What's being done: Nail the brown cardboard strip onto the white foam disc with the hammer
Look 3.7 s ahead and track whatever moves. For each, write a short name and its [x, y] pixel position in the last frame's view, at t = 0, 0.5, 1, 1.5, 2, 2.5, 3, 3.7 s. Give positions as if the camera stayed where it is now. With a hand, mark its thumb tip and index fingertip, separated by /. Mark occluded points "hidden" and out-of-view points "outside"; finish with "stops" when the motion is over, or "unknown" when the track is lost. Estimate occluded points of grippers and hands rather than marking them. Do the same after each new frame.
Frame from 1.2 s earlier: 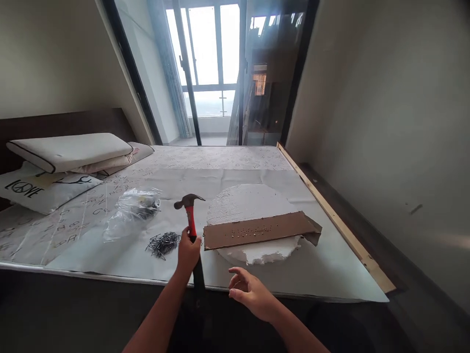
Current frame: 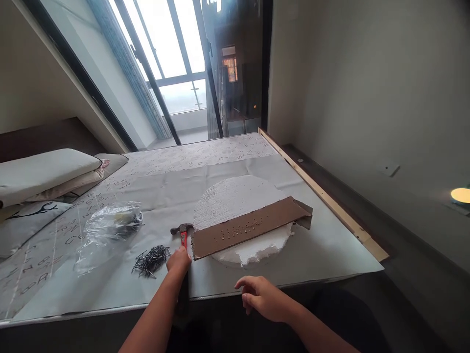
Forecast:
claw hammer with red and black handle: [184, 253] [182, 266] stops
left hand: [188, 254]/[186, 253] [227, 262]/[229, 256] [235, 261]/[237, 255] [251, 269]/[251, 252] [252, 268]/[251, 252] [249, 266]/[250, 250] [231, 253]/[239, 251] [236, 267]/[246, 261]
right hand: [246, 298]/[234, 294] [243, 264]/[244, 272] [259, 229]/[259, 235] [255, 232]/[260, 235] [258, 232]/[260, 236] [252, 234]/[257, 234] [241, 240]/[242, 245] [249, 232]/[253, 235]

